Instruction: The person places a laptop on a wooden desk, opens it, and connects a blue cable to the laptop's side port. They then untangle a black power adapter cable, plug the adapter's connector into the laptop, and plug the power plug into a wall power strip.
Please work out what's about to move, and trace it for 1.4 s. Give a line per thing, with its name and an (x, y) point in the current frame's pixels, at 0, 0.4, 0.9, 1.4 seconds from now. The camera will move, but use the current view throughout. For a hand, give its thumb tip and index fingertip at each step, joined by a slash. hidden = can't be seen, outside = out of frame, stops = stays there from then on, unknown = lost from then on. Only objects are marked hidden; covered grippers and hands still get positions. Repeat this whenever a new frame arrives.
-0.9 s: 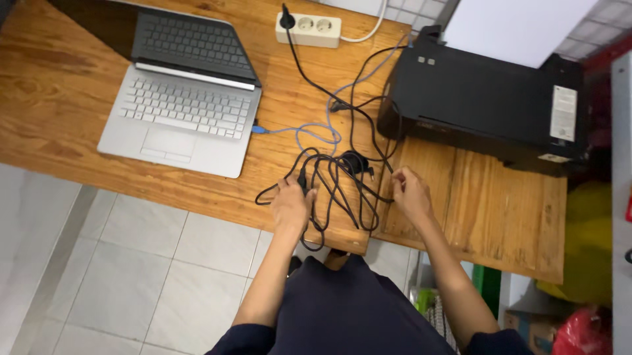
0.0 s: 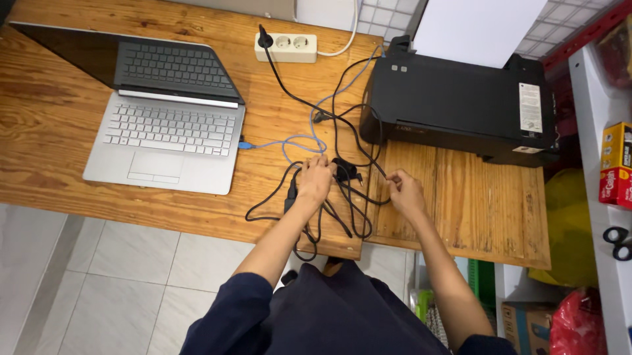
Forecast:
black power adapter with tangled cable: (324, 202) (318, 194) (310, 203) (334, 196)
left hand: (331, 177)/(332, 168) (315, 162)/(314, 157) (328, 168)/(331, 165) (305, 187)/(312, 183)
right hand: (390, 181)/(389, 178) (381, 178)/(385, 174) (335, 166)/(333, 156) (430, 150)/(429, 146)

